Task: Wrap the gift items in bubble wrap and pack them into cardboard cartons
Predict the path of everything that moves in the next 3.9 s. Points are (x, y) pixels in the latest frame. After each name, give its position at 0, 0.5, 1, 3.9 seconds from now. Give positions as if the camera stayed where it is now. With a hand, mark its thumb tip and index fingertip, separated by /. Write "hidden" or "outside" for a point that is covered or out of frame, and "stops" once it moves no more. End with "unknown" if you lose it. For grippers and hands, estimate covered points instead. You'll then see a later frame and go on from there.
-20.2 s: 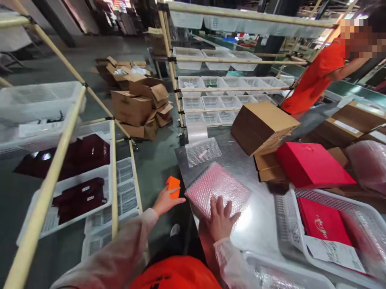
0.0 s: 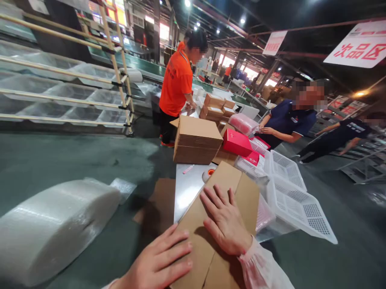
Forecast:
orange tape dispenser: (209, 174) (212, 171) (219, 164) (250, 211)
brown cardboard carton: (218, 229) (218, 195) (221, 202) (231, 223)
left hand: outside/(194, 266) (205, 171)/(207, 172) (219, 166)/(223, 159) (217, 233)/(215, 207)
right hand: (201, 217)/(199, 193) (207, 226)/(204, 197) (197, 234)/(198, 197) (215, 190)/(202, 185)

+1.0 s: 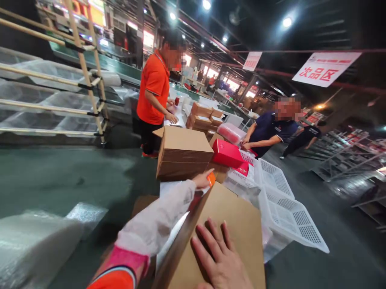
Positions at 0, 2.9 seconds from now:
orange tape dispenser: (210, 179) (269, 278)
brown cardboard carton: (218, 241) (234, 273)
left hand: (210, 182)/(214, 174) outside/(216, 275)
right hand: outside/(189, 240) (213, 232)/(194, 225)

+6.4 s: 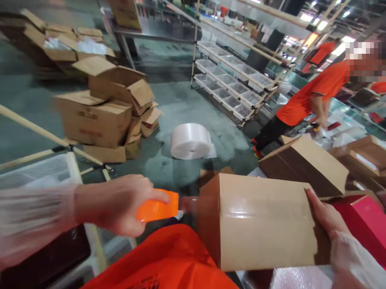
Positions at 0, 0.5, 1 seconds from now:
orange tape dispenser: (157, 207) (196, 211) (205, 173)
left hand: (142, 218)/(165, 211) (186, 230)/(192, 219) (202, 182)/(209, 172)
right hand: (306, 187)/(304, 208) (306, 183)/(303, 200) unknown

